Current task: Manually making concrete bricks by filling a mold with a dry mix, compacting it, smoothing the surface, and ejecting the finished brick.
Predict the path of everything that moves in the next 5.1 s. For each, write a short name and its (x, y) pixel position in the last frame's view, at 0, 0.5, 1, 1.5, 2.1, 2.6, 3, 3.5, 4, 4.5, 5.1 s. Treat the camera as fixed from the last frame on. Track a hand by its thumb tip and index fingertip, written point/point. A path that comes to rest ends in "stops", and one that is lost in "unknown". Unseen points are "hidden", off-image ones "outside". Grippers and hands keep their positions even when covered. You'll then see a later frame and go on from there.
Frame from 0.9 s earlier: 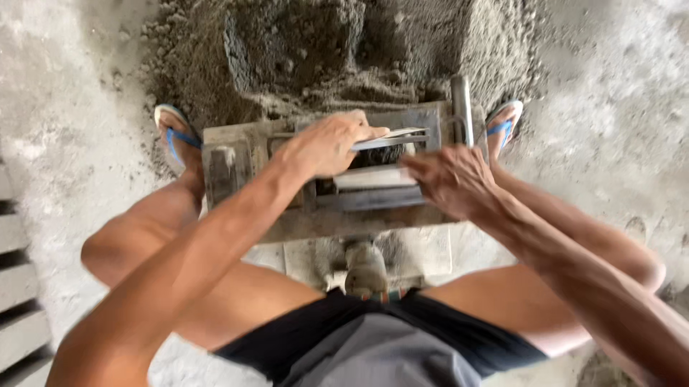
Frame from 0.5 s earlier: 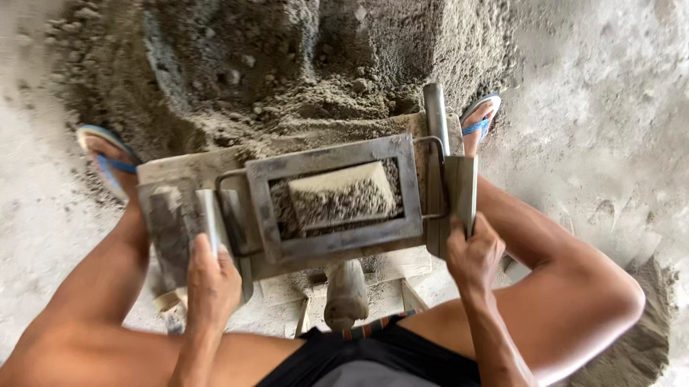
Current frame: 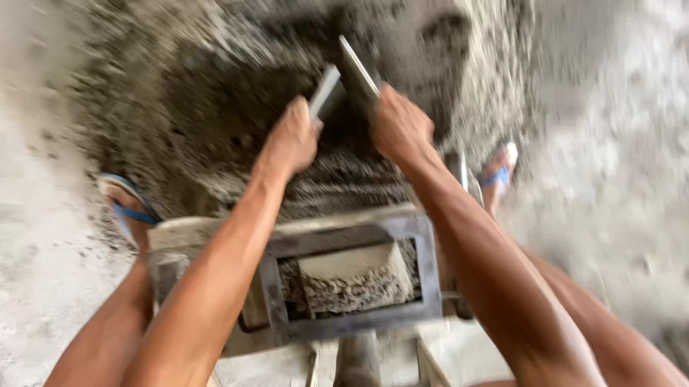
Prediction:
bluish metal plate: (326, 95) (316, 127) stops
grey metal plate: (358, 71) (386, 105) stops
wooden press block with handle: hidden (189, 344) (189, 344) (199, 340) (60, 351) (367, 268) (355, 257) (363, 245) (357, 239) (354, 238) (355, 247)
steel pipe: (460, 177) (460, 177) (460, 177) hidden hidden (464, 220) (506, 236) (469, 298) (402, 339) (401, 343) (437, 352)
left hand: (317, 113)/(307, 112) (228, 266)/(246, 262) outside (215, 335)/(185, 338) outside (439, 352)/(414, 298) (419, 319)/(406, 282) (386, 337)/(359, 265) (331, 331)/(315, 261) (328, 332)/(313, 265) (329, 335)/(313, 270)
right hand: (387, 112)/(388, 98) (459, 253)/(460, 237) (203, 280)/(208, 276) outside/(143, 382) (403, 280)/(407, 262) (457, 225)/(473, 222) (512, 236)/(507, 246) outside/(474, 374) (396, 365)/(397, 361) (392, 371)/outside outside

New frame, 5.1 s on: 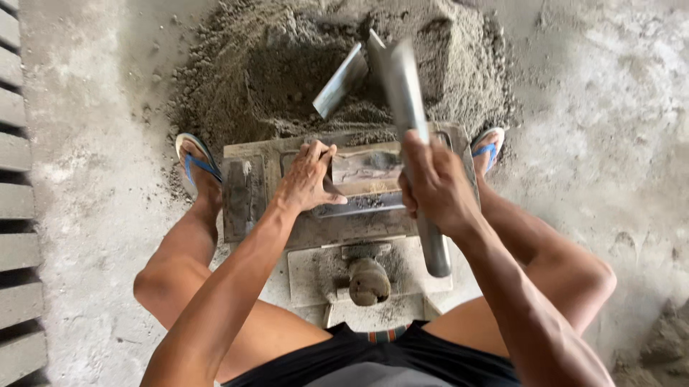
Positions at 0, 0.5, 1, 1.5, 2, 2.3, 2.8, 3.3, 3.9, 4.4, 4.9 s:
wooden press block with handle: (364, 170) (363, 167) (364, 171) (367, 158) (373, 164) (376, 164) (106, 214) (191, 319) hidden hidden hidden
steel pipe: (420, 161) (423, 149) (396, 179) (395, 199) (444, 153) (426, 144) stops
small metal scraper plate: (583, 241) (583, 241) (583, 241) (583, 241) (583, 241) (583, 241) (583, 241) (583, 241) (583, 241) (583, 241) (563, 276)
left hand: (344, 205)/(334, 151) (341, 205)/(332, 151) (345, 205)/(333, 150) (349, 198)/(333, 145) (388, 187)/(380, 154) (384, 185)/(382, 155) (149, 229)/(115, 200) (216, 301)/(193, 299) (369, 172)/(367, 149) (481, 171)/(479, 142) (616, 285)/(611, 275)
right hand: (411, 135)/(402, 166) (417, 156)/(402, 168) (391, 172)/(384, 200) (397, 179)/(388, 209) (452, 159)/(452, 162) (423, 167)/(407, 152) (144, 223)/(116, 209) (195, 304)/(188, 290) (390, 175)/(401, 151) (566, 228)/(569, 210) (565, 294)/(562, 299)

